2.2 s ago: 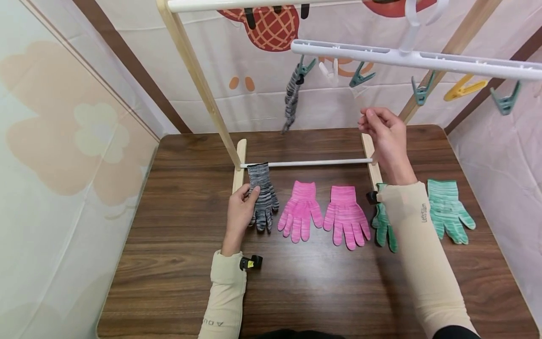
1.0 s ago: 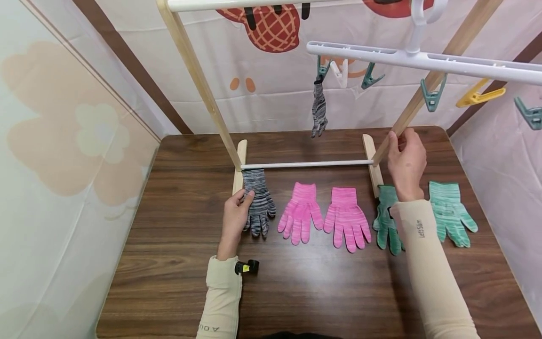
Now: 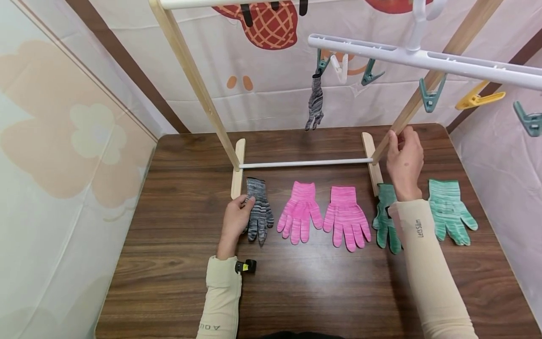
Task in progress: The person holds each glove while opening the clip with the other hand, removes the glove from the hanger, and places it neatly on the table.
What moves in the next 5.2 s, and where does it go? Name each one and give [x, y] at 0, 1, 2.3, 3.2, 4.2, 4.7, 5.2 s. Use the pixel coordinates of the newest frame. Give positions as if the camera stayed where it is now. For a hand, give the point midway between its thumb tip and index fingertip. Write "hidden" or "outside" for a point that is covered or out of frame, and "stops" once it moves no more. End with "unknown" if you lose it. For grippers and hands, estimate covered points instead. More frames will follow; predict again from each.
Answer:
gray striped glove: [258, 209] [257, 211] [263, 210] [252, 200] stops
left hand: [243, 201] [237, 199] [250, 205] [258, 187] [284, 135] [280, 117] [295, 112]

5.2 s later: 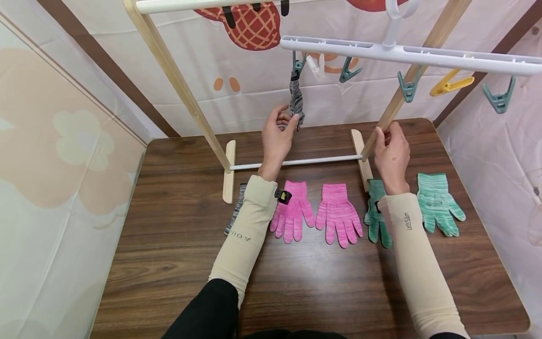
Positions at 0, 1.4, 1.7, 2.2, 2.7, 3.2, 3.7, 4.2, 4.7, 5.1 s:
gray striped glove: [296, 105] [288, 114] [291, 115] [294, 119] [294, 123] [295, 126] [298, 130] [299, 132] stops
left hand: [282, 112] [275, 122] [278, 123] [281, 129] [283, 133] [284, 137] [287, 141] [288, 144] stops
right hand: [369, 129] [359, 139] [336, 133] [314, 112] [298, 101] [291, 94] [287, 87] [287, 86] [290, 88] [285, 94]

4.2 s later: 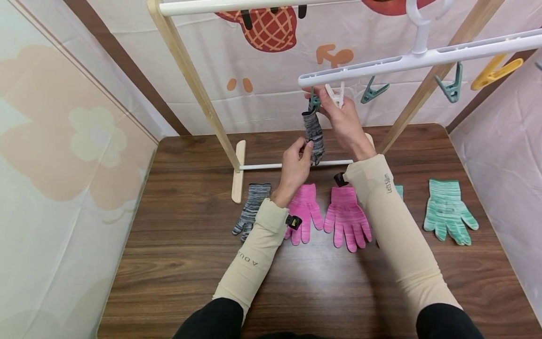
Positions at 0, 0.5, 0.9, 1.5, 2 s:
gray striped glove: [314, 136] [316, 138] [316, 139] [316, 142] [307, 152]
left hand: [300, 146] [302, 149] [301, 150] [301, 151] [292, 158]
right hand: [303, 89] [306, 91] [300, 96] [297, 99] [298, 100]

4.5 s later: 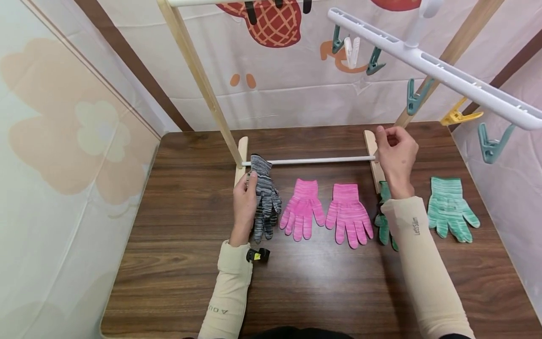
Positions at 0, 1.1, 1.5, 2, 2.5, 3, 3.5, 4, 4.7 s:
gray striped glove: [265, 189] [245, 200] [238, 201] [228, 201] [222, 205] [218, 210] stops
left hand: [245, 179] [227, 189] [218, 192] [206, 197] [198, 202] [195, 206] [194, 209] [193, 207] [204, 207]
right hand: [369, 132] [363, 159] [352, 169] [345, 181] [342, 186] [342, 186] unknown

